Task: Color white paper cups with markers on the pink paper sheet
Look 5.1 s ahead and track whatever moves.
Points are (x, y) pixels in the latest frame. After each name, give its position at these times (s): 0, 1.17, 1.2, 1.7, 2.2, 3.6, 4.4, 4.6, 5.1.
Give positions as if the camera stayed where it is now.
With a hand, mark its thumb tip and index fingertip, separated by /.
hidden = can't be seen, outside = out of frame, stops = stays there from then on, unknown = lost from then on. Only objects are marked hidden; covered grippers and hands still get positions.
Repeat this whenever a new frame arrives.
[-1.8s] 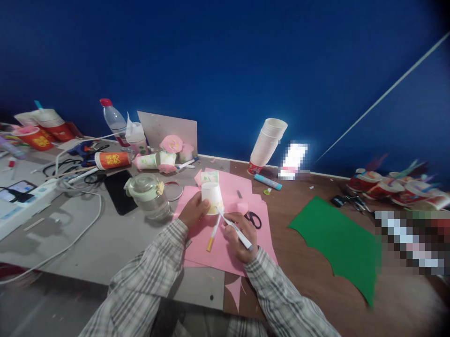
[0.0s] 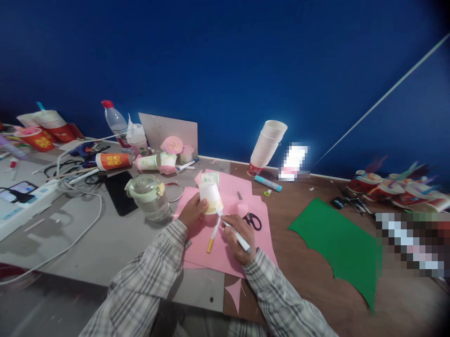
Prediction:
white marker: (236, 236) (237, 236) (236, 236) (237, 237) (235, 237) (235, 219) (237, 229) stops
right hand: (228, 227)/(221, 218) (227, 228)/(221, 220) (228, 228)/(221, 219) (228, 229)/(221, 220) (225, 229)/(218, 222) (224, 219)/(226, 201) (229, 224)/(226, 214) stops

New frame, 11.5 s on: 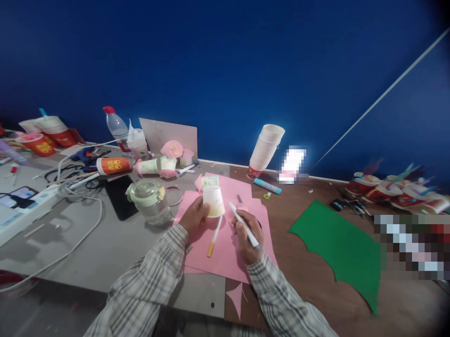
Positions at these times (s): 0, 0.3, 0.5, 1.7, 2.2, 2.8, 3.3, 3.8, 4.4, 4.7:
white marker: (245, 227) (238, 234) (239, 232) (237, 232) stops
right hand: (239, 223)/(237, 212) (231, 229)/(227, 220) (232, 227)/(228, 218) (229, 228)/(225, 218) stops

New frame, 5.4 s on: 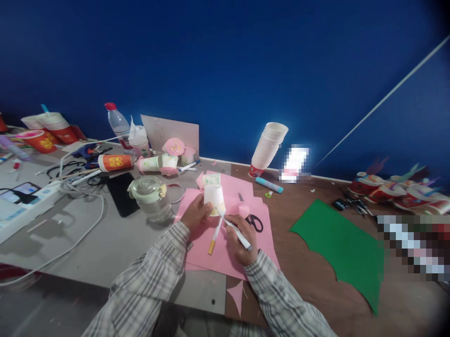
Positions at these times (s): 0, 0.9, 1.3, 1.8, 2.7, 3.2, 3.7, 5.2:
white marker: (237, 233) (243, 224) (236, 234) stops
right hand: (229, 226)/(224, 218) (237, 222)/(235, 207) (229, 229)/(222, 218) (227, 228)/(222, 219) (228, 227)/(222, 221) (230, 226)/(224, 219) (230, 225)/(225, 217) (226, 228)/(221, 220)

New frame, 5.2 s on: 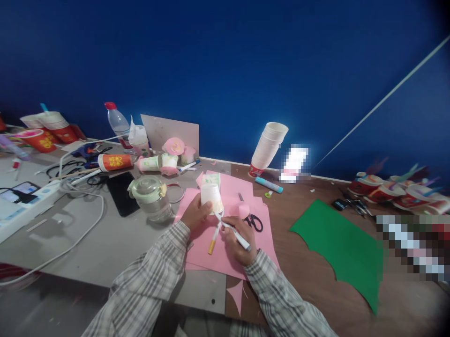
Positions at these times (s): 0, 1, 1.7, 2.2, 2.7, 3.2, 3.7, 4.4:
white marker: (236, 234) (239, 223) (239, 222) (238, 230) stops
right hand: (226, 228)/(221, 220) (230, 222)/(228, 207) (232, 221)/(231, 205) (231, 225)/(227, 216) (230, 226)/(226, 217) (232, 225)/(226, 217) (229, 227)/(224, 217) (229, 226)/(223, 219)

